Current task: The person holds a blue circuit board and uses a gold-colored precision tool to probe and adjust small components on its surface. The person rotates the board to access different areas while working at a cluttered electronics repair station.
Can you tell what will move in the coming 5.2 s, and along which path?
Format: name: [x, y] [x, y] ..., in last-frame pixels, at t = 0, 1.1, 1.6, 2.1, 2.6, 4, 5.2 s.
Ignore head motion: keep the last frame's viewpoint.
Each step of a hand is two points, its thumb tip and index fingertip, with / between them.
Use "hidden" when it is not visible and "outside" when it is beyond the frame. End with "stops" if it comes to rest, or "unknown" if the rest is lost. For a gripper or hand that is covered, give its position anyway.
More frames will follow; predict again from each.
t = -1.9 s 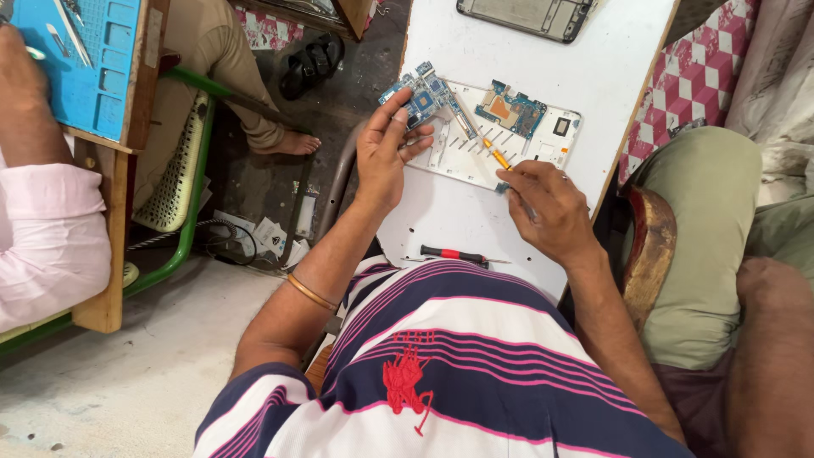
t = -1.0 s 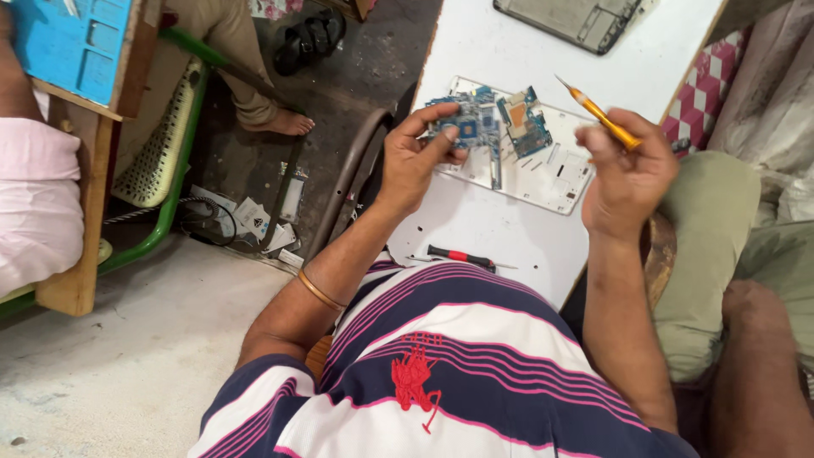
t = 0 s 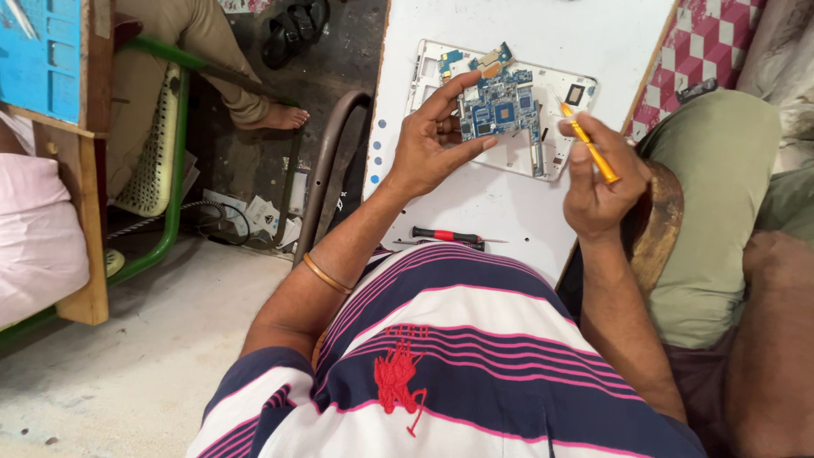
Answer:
gold precision screwdriver: [590, 146] [531, 151] [513, 160] [515, 160] [514, 159] [572, 146] [574, 149]
left hand: [491, 143]/[476, 71] [496, 155]/[480, 74] [495, 160]/[483, 82] [494, 160]/[484, 84] [491, 160]/[484, 87] [487, 154]/[475, 69] [467, 117]/[479, 78]
right hand: [575, 142]/[579, 116] [524, 161]/[523, 137] [506, 168]/[508, 146] [507, 169]/[509, 148] [507, 167]/[508, 146] [536, 146]/[548, 116] [540, 146]/[552, 120]

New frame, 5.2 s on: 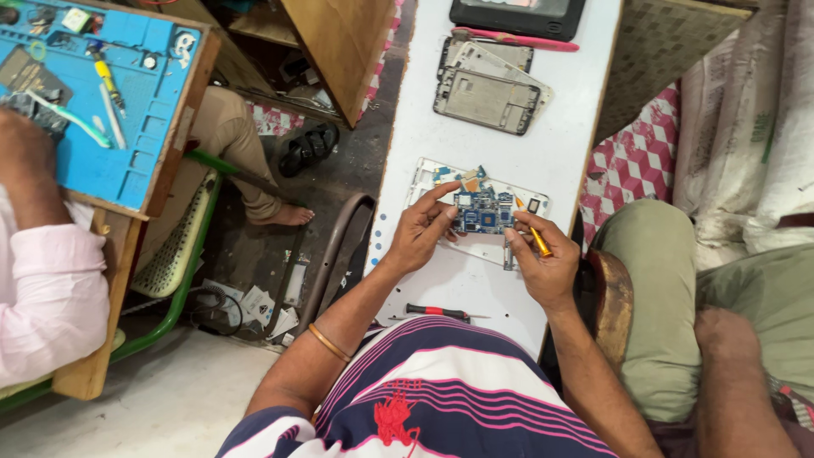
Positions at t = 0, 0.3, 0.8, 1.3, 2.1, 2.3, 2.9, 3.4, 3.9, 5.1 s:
gold precision screwdriver: [535, 237] [535, 231] [536, 233] [537, 230] [541, 222] [549, 221] [585, 226] [555, 234] [542, 237] [522, 241]
left hand: [452, 211]/[460, 185] [454, 212]/[463, 187] [455, 211]/[463, 185] [470, 239]/[463, 182] [473, 243]/[467, 187] [472, 236]/[463, 181] [474, 242]/[464, 191] stops
right hand: [509, 234]/[516, 215] [511, 233]/[518, 213] [511, 232]/[520, 213] [514, 233]/[522, 212] [532, 222]/[533, 205] [541, 222]/[542, 199] [579, 222]/[581, 208] [543, 226]/[546, 217] [528, 230]/[531, 220] [506, 238]/[506, 225]

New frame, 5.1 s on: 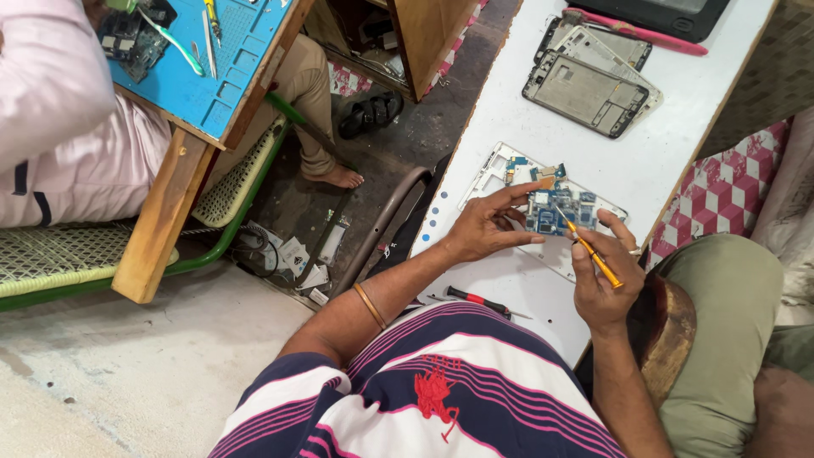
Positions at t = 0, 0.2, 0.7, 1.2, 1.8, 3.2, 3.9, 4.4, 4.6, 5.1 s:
gold precision screwdriver: [590, 251] [581, 255] [575, 254] [585, 257] [618, 251] [607, 255] stops
left hand: [537, 244]/[540, 183] [538, 246]/[540, 183] [537, 250]/[544, 188] [537, 253]/[544, 193] [538, 248]/[545, 184] [523, 202]/[537, 196] [525, 202]/[532, 197] stops
right hand: [574, 243]/[577, 230] [565, 246]/[571, 232] [558, 244]/[560, 231] [570, 248]/[566, 238] [603, 232]/[606, 220] [574, 242]/[587, 228] [573, 242]/[586, 228] [574, 242]/[587, 228] [574, 241]/[588, 229] [582, 237]/[593, 229]

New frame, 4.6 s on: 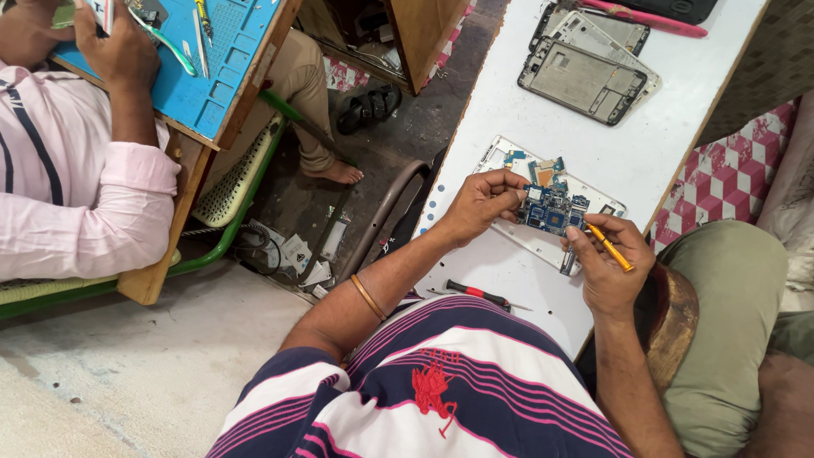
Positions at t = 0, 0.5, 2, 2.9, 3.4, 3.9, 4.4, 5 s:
blue circuit board: [555, 214] [554, 215] [541, 223] [540, 221] [552, 210] [563, 203] [570, 198] [560, 200]
gold precision screwdriver: [607, 244] [608, 244] [576, 241] [579, 240] [621, 230] [614, 235] [619, 235] [604, 240]
left hand: [521, 193]/[529, 191] [521, 196]/[529, 191] [527, 200]/[529, 202] [525, 196]/[529, 199] [524, 186]/[529, 188] [542, 173]/[545, 171] [541, 166]/[554, 163] [529, 191]/[534, 179]
right hand: [573, 231]/[587, 218] [582, 227]/[592, 219] [563, 224]/[570, 218] [566, 221]/[573, 216] [594, 223]/[617, 209] [586, 228]/[601, 208] [587, 224]/[600, 210] [571, 227]/[589, 214]

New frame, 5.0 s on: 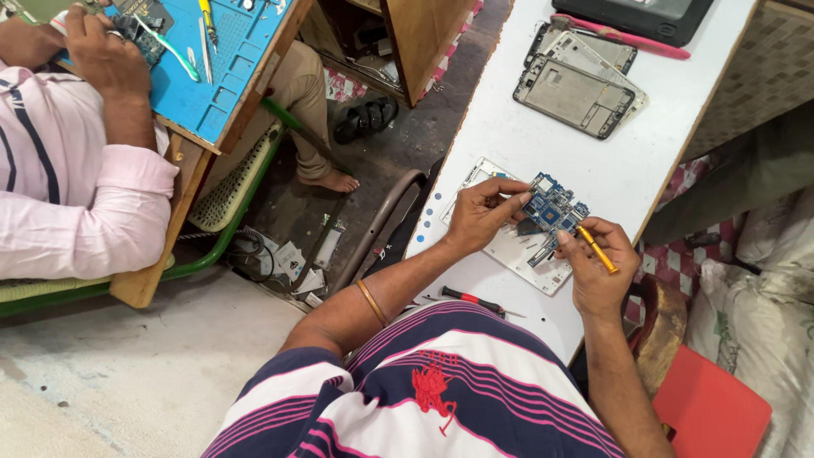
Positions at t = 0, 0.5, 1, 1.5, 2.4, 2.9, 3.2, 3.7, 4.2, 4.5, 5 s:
blue circuit board: [553, 210] [554, 215] [549, 218] [551, 230] [552, 227] [552, 218] stops
left hand: [523, 200]/[528, 189] [520, 202]/[522, 196] [515, 208]/[523, 205] [519, 219]/[526, 215] [521, 217]/[527, 213] [517, 209]/[521, 207] stops
right hand: [564, 236]/[580, 223] [574, 234]/[585, 221] [570, 233]/[582, 220] [589, 226]/[584, 228] [580, 233]/[582, 224] [586, 229]/[595, 219] [587, 229]/[587, 216] [575, 228]/[576, 219] [575, 231]/[578, 216] [571, 231]/[575, 216] [578, 231]/[586, 224]

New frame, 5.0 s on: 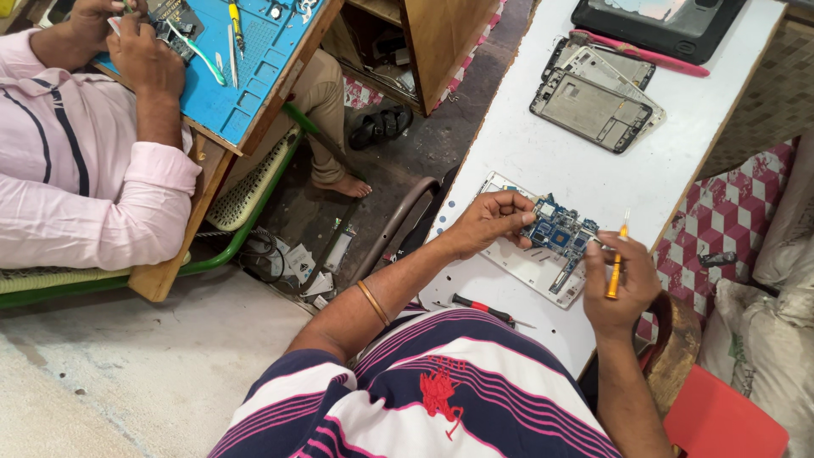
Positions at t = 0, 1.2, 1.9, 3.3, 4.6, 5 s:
blue circuit board: [560, 230] [559, 242] [555, 217] [572, 222] [589, 222] [602, 218]
gold precision screwdriver: [618, 261] [622, 256] [605, 256] [628, 258] [638, 263] [648, 264]
left hand: [530, 218]/[535, 216] [531, 226]/[541, 224] [521, 205]/[525, 205] [549, 252]/[548, 195] [749, 451]/outside [616, 234]/[631, 181]
right hand: [592, 243]/[600, 237] [584, 249]/[606, 243] [573, 249]/[591, 238] [600, 244]/[613, 242] [607, 246]/[624, 244] [621, 243]/[634, 252]

